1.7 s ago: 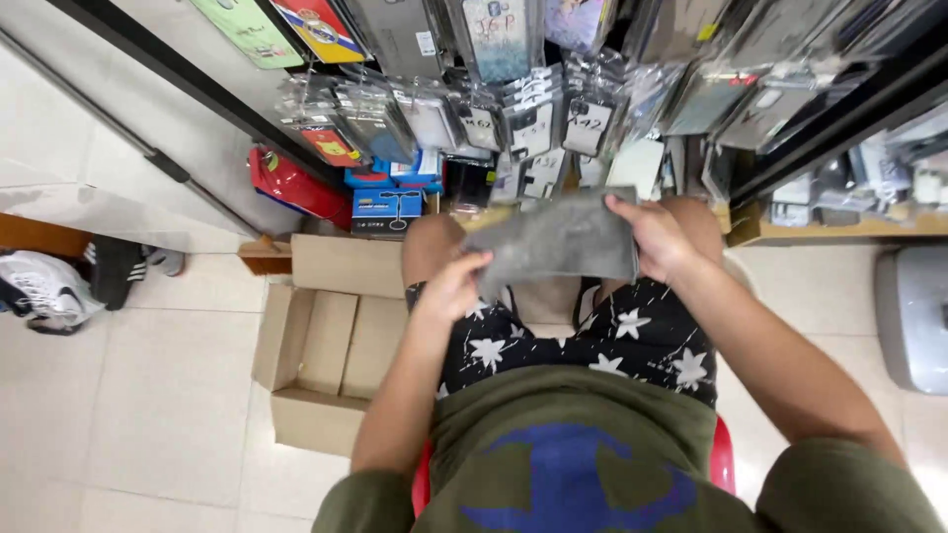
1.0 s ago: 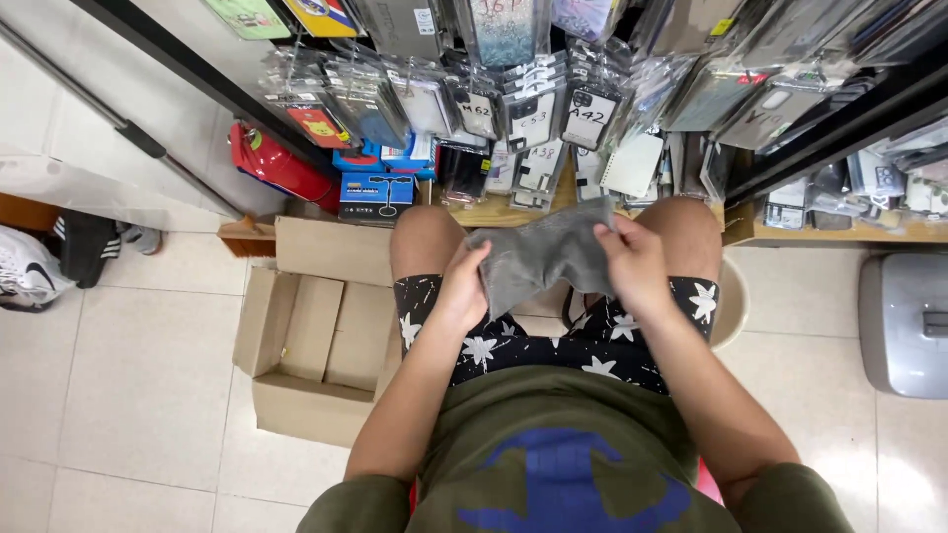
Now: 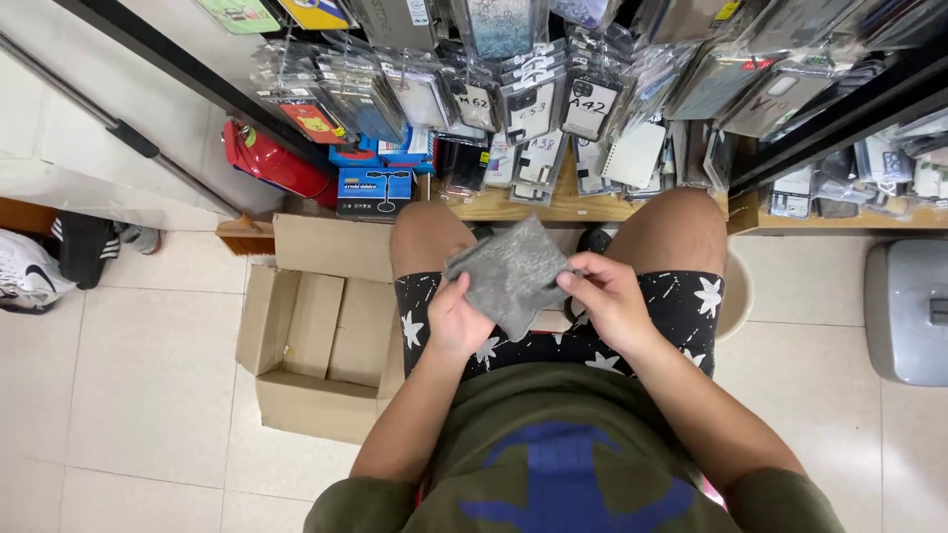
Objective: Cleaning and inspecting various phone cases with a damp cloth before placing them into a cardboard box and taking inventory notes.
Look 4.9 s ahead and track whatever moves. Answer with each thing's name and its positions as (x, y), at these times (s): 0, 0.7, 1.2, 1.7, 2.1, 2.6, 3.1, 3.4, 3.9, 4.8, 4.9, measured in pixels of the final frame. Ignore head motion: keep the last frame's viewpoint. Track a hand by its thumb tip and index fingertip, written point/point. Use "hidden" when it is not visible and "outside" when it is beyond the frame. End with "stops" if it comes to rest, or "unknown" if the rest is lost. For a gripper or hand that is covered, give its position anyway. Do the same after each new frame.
gray cloth: (512, 275) (549, 329) (574, 245) (565, 255) (566, 263) (570, 256) (569, 249) (539, 259) (607, 243) (568, 234) (530, 268)
dark green phone case in plastic sleeve: (461, 163) (461, 163) (461, 163) (468, 167) (458, 170) (394, 169) (414, 149) (477, 180) (534, 275) (544, 271) (533, 222)
left hand: (464, 274)/(469, 256) (526, 295)/(500, 285) (476, 164)/(465, 164) (457, 136)/(452, 141) (455, 186)/(454, 177) (394, 196)/(377, 213) (420, 183)/(379, 153) (490, 196)/(467, 181) (454, 267)/(530, 237) (542, 271)/(547, 229) (520, 260)/(540, 242)
right hand: (559, 282)/(553, 278) (650, 315)/(577, 277) (596, 215)/(585, 225) (588, 230)/(578, 233) (585, 233)/(576, 245) (587, 224)/(579, 235) (579, 218)/(574, 227) (548, 212)/(541, 219) (572, 228)/(579, 224) (553, 308)/(553, 251) (516, 354)/(510, 295)

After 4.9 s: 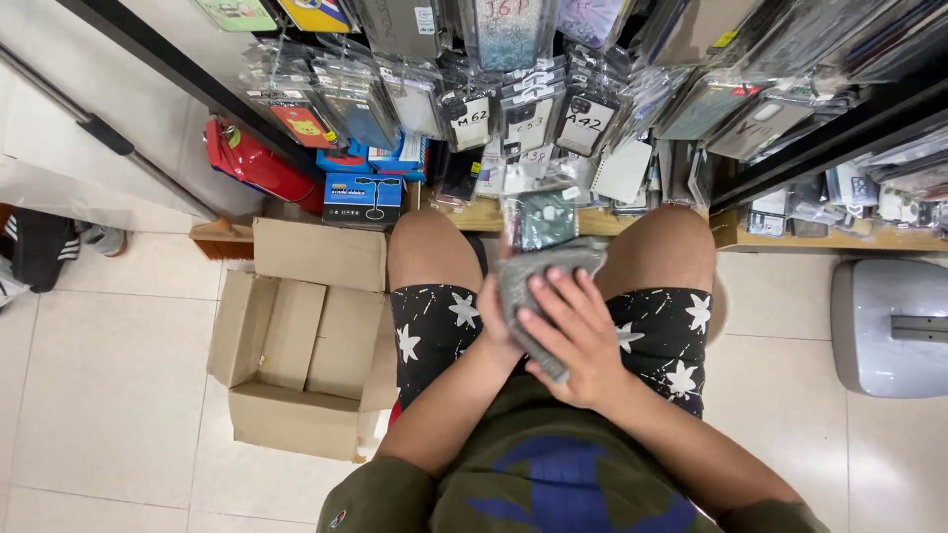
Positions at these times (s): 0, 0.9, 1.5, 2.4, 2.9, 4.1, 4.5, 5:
gray cloth: (542, 284) (530, 265) (574, 265) (528, 252) (506, 296) (543, 291) (559, 277) (494, 293)
dark green phone case in plastic sleeve: (541, 237) (522, 268) (511, 288) (511, 335) (494, 246) (530, 325) (493, 302) (477, 251)
left hand: (527, 274)/(547, 256) (474, 315)/(505, 263) (505, 329)/(495, 253) (494, 307)/(512, 260) (456, 275)/(484, 229) (528, 339)/(533, 289) (496, 312)/(474, 256) (459, 282)/(452, 240)
right hand: (529, 371)/(522, 311) (509, 342)/(499, 275) (603, 319)/(566, 266) (511, 327)/(493, 273) (481, 365)/(473, 323) (550, 272)/(522, 277) (585, 275)/(563, 264) (481, 359)/(461, 317)

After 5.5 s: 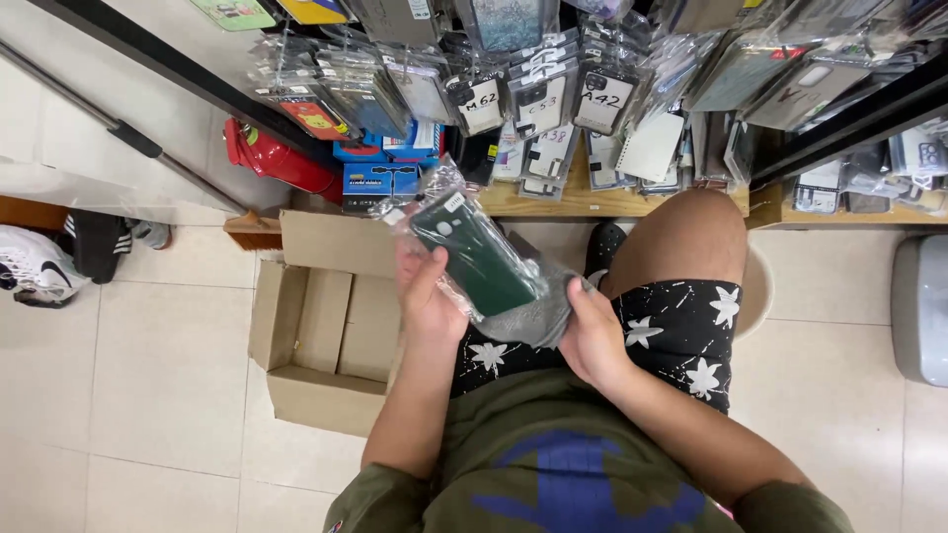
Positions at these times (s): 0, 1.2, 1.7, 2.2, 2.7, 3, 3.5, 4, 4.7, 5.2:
gray cloth: (539, 308) (542, 240) (586, 227) (530, 245) (549, 290) (507, 279) (543, 236) (580, 228) (510, 241) (521, 223)
dark green phone case in plastic sleeve: (471, 253) (523, 323) (529, 291) (533, 305) (473, 281) (503, 288) (573, 314) (521, 267) (327, 310) (376, 300)
left hand: (445, 247)/(420, 213) (497, 294)/(529, 244) (515, 318)/(500, 238) (517, 309)/(513, 251) (447, 284)/(450, 251) (471, 304)/(495, 268) (570, 315)/(539, 264) (520, 272)/(516, 255) (324, 312)/(320, 315) (375, 314)/(366, 314)
right hand: (572, 281)/(543, 286) (516, 313)/(504, 263) (614, 217)/(588, 223) (552, 250)/(525, 219) (553, 336)/(529, 292) (504, 342)/(478, 297) (591, 223)/(562, 235) (625, 195)/(583, 197) (579, 204)/(554, 207) (593, 211)/(570, 219)

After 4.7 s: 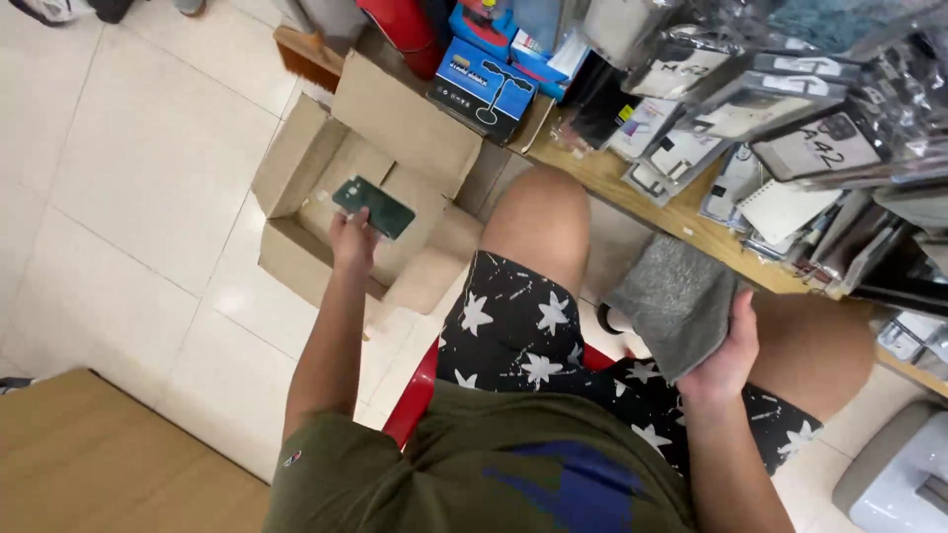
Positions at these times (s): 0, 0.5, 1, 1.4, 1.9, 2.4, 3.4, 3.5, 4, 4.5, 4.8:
gray cloth: (674, 303) (668, 288) (674, 268) (684, 250) (671, 195) (665, 159) stops
dark green phone case in plastic sleeve: (373, 207) (413, 203) (421, 198) stops
small white spiral notebook: (785, 207) (785, 207) (785, 207) (785, 207) (785, 207) (798, 218) (797, 209) (731, 243) (687, 247) (686, 261) (689, 270)
left hand: (367, 205)/(361, 206) (406, 215)/(395, 210) (436, 205)/(425, 214) (440, 174)/(418, 157) (665, 286)/(680, 272) (682, 299)/(697, 287) (700, 267)/(672, 223) (706, 253)/(664, 217) (658, 251)/(686, 228) (686, 282)/(716, 254) (693, 288)/(727, 258)
right hand: (749, 280)/(707, 258) (733, 274)/(693, 260) (712, 259)/(684, 254) (733, 261)/(706, 245) (707, 178)/(688, 182) (722, 179)/(740, 191) (768, 267)/(769, 263) (715, 302)/(725, 289) (829, 240)/(834, 242) (776, 218)/(777, 212) (802, 244)/(812, 238)

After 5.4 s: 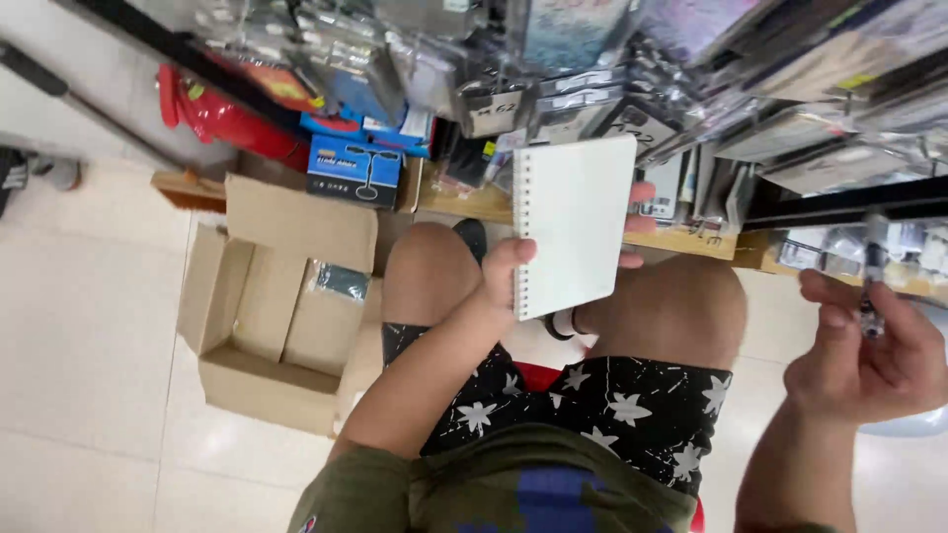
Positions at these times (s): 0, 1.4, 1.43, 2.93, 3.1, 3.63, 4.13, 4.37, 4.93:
small white spiral notebook: (572, 225) (642, 210) (642, 209) (635, 186) stops
black and clear pen: (872, 275) (680, 197) (680, 199) (656, 251) (656, 249) (658, 244) stops
left hand: (538, 245)/(623, 169) (550, 201)/(634, 165) (547, 198)/(633, 165) (535, 180)/(639, 162) stops
right hand: (840, 303)/(875, 289) (667, 211)/(703, 196) (669, 210)/(705, 197) (605, 204)/(608, 213) (602, 201)/(605, 211) (605, 196)/(606, 207) (606, 196)/(608, 208) (608, 194)/(610, 207) (614, 195)/(615, 212)

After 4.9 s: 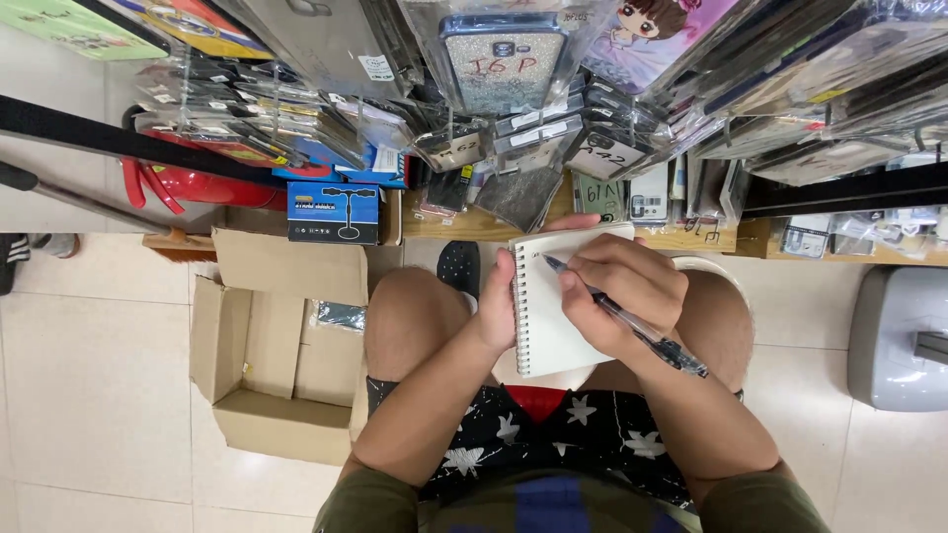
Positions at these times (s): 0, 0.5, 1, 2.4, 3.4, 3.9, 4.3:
black and clear pen: (624, 315) (640, 319) (631, 318) (633, 315) (653, 314) stops
right hand: (566, 265)/(572, 280) (575, 264)/(586, 279) (572, 264)/(578, 278) (573, 262)/(580, 278) (590, 258)/(597, 279) stops

